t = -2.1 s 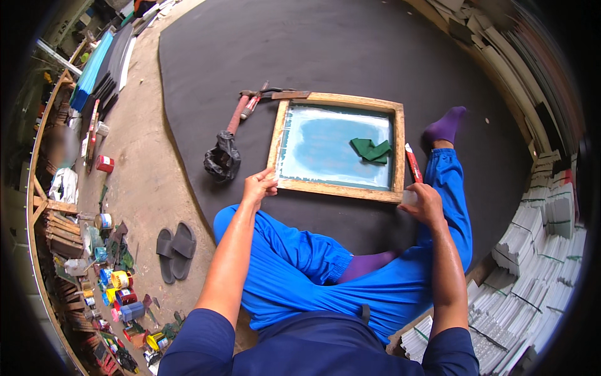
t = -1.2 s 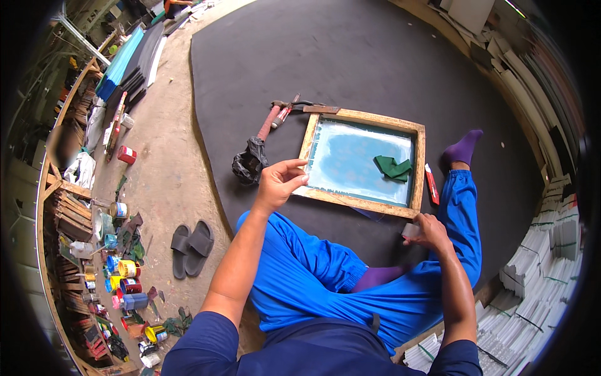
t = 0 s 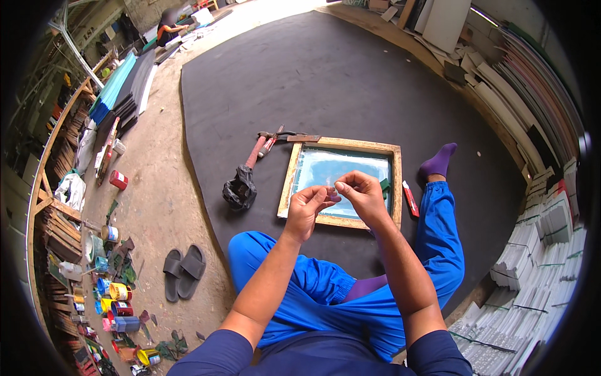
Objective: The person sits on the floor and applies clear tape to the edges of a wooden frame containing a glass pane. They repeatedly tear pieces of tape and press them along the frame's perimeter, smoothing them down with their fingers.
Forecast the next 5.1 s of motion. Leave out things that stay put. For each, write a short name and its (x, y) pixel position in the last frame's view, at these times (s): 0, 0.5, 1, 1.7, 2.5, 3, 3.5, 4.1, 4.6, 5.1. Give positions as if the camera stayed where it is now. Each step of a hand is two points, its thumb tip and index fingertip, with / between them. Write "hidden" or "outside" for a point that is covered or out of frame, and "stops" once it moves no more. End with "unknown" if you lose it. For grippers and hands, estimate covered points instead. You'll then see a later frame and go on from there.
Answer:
roll of clear tape: (387, 238) (387, 238) (387, 238) (387, 238) (387, 238) (387, 238) (398, 229) (412, 222) (408, 221) (407, 223)
left hand: (324, 190)/(332, 189) (324, 189)/(327, 184) (315, 176)/(326, 179) (321, 183)/(320, 184) (311, 180)/(309, 172) (313, 180)/(311, 182) (278, 180)/(277, 181) (288, 208)/(286, 208) stops
right hand: (336, 184)/(338, 185) (338, 181)/(339, 182) (334, 183)/(335, 184) (331, 184)/(333, 185) (330, 183)/(332, 185) (344, 208)/(353, 184) (392, 241)/(400, 224) (407, 234)/(411, 219) (404, 233)/(406, 220) (403, 235)/(405, 221)

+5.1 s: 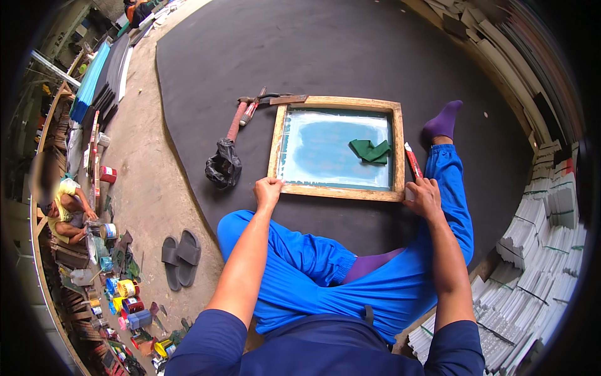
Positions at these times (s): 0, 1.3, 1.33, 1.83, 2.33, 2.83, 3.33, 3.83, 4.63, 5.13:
roll of clear tape: (410, 193) (414, 193) (414, 193) (414, 193) (414, 193) (414, 193) (414, 193) (411, 192) (433, 163) (420, 145)
red utility knife: (413, 162) (410, 158) (411, 157) (415, 146) (400, 198) (399, 198) (399, 205) (414, 183) (441, 158) (419, 154)
strip of clear tape: hidden hidden hidden hidden hidden hidden hidden (339, 189) (316, 190) (285, 171)
left hand: (282, 181)/(278, 182) (281, 181)/(276, 182) (281, 181)/(276, 182) (280, 183)/(275, 183) (281, 181)/(276, 182) (282, 180)/(276, 181) (282, 180)/(277, 180) (281, 179)/(276, 180) (277, 181)/(272, 183) (281, 155)/(277, 157)
right hand: (406, 202)/(408, 188) (408, 171)/(415, 168) (410, 169)/(417, 166) (414, 156)/(420, 155) (401, 209)/(404, 192) (399, 210)/(403, 191) (398, 220)/(403, 201) (408, 191)/(418, 178) (431, 171)/(434, 162) (414, 158)/(421, 150)

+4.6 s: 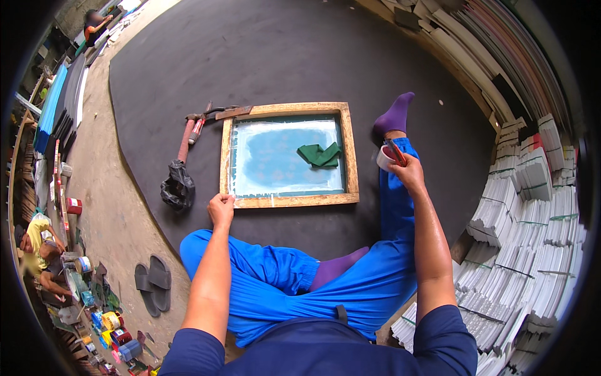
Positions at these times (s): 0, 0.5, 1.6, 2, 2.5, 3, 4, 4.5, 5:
roll of clear tape: (388, 159) (374, 143) stops
red utility knife: (396, 153) (373, 152) (373, 165) stops
strip of clear tape: (272, 199) (235, 187) (273, 155) (281, 160) (279, 156) (289, 162) (273, 178) (289, 190) (286, 190)
left hand: (233, 195)/(228, 198) (229, 171)/(226, 173) (269, 138)/(263, 139) (271, 140)/(267, 142) (277, 140)/(272, 141) (288, 144)/(284, 140) (206, 160)/(203, 159) (228, 185)/(225, 186) (222, 183)/(221, 184)
right hand: (388, 167)/(390, 157) (369, 156)/(376, 147) (341, 156)/(343, 156) (343, 173)/(344, 176) (384, 150)/(386, 149) (297, 153)/(279, 151) (345, 189)/(347, 186) (354, 183)/(356, 184) (348, 180)/(349, 180)

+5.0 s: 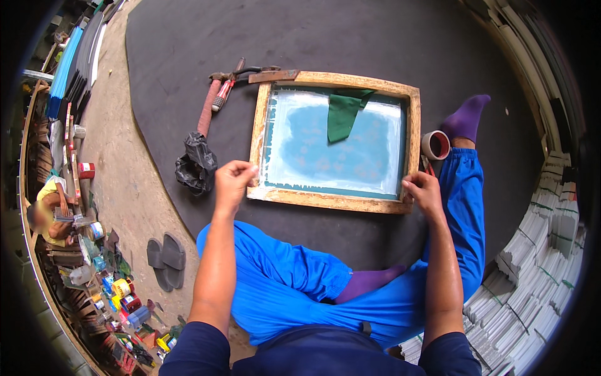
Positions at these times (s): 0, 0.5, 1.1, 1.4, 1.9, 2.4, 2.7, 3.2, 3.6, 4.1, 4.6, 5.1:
green cloth: (345, 113) (343, 122) (359, 138) (375, 139) stops
strip of clear tape: (331, 183) (260, 137) (284, 147) (315, 142) (325, 169) (310, 183) (305, 184) (329, 168) (343, 147) (282, 349) (379, 371) (395, 374)
left hand: (252, 166)/(249, 167) (197, 142)/(195, 142) (219, 148)/(218, 150) (232, 151)/(231, 152) (240, 158)/(239, 158) (206, 164)/(203, 164) (178, 164)/(178, 166) (218, 110)/(220, 110) (212, 112)/(222, 109) (380, 342)/(387, 302) (430, 353)/(438, 329) (462, 350)/(460, 322)
right hand: (402, 181)/(402, 181) (348, 139)/(347, 135) (367, 150)/(364, 143) (393, 135)/(395, 138) (401, 174)/(400, 171) (412, 191)/(410, 188) (418, 209)/(414, 206) (448, 232)/(445, 224) (516, 238)/(513, 235) (459, 360)/outside (458, 354)/(453, 369) (460, 362)/(491, 361)

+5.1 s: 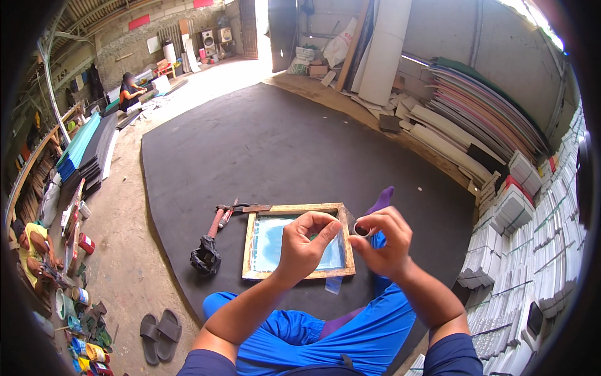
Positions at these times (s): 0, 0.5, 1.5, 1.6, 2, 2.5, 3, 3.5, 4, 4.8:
strip of clear tape: (335, 268) (337, 248) (333, 245) (331, 246) (339, 246) (331, 258) (336, 239) (340, 230) (324, 254) (306, 266)
left hand: (338, 224)/(337, 224) (335, 221)/(334, 221) (328, 212)/(337, 217) (330, 214)/(336, 218) (334, 215)/(336, 218) (333, 215)/(343, 222) (339, 235)/(327, 216) (313, 248)/(313, 244) (280, 272)/(278, 271) (252, 268)/(252, 268)
right hand: (349, 234)/(360, 223) (343, 223)/(348, 224) (344, 226)/(344, 230) (343, 228)/(344, 231) (352, 230)/(350, 215) (355, 229)/(352, 228) (347, 219)/(350, 216) (366, 217)/(364, 209) (373, 227)/(376, 227) (361, 249)/(368, 246)

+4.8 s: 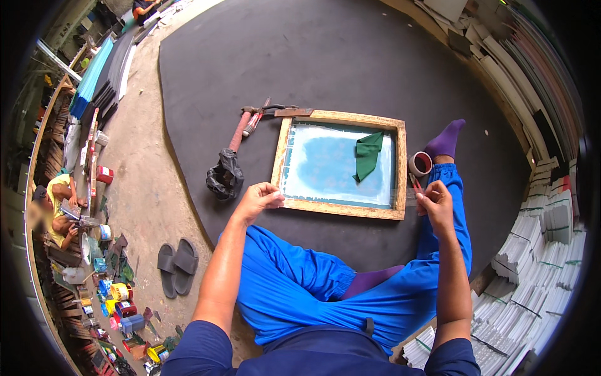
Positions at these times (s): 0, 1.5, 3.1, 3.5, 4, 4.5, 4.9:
strip of clear tape: (347, 201) (338, 196) (336, 204) (334, 209) stops
left hand: (279, 193)/(279, 192) (272, 185)/(266, 182) (278, 198)/(280, 194) (277, 201)/(278, 198) (275, 199)/(280, 197) (274, 200)/(278, 201) (274, 202)/(275, 201)
right hand: (418, 194)/(426, 193) (404, 201)/(402, 196) (399, 208)/(397, 205) (397, 213)/(394, 209) (398, 209)/(392, 207) (398, 212)/(392, 210) (397, 212)/(391, 212)

